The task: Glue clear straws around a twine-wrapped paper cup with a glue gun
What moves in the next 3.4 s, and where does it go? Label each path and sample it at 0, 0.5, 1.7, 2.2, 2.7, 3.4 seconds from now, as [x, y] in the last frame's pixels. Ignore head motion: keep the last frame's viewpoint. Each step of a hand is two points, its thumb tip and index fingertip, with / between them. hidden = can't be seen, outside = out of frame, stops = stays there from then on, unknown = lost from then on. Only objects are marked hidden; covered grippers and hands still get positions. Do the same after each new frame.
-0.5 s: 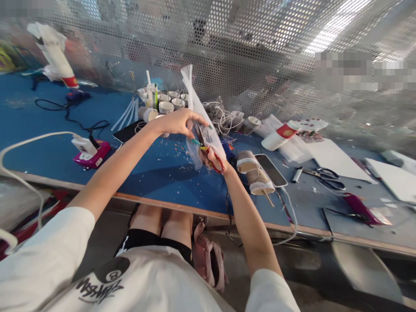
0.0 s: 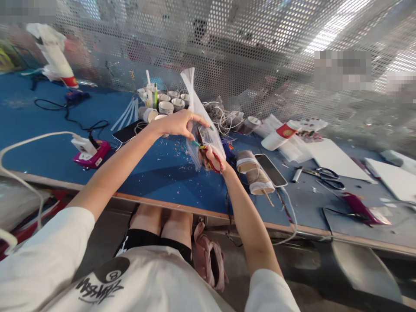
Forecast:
left hand: [194, 141]/[207, 128] [195, 144]/[209, 130] [197, 133]/[206, 126] [197, 142]/[210, 128] [197, 148]/[211, 133] [200, 128]/[204, 120]

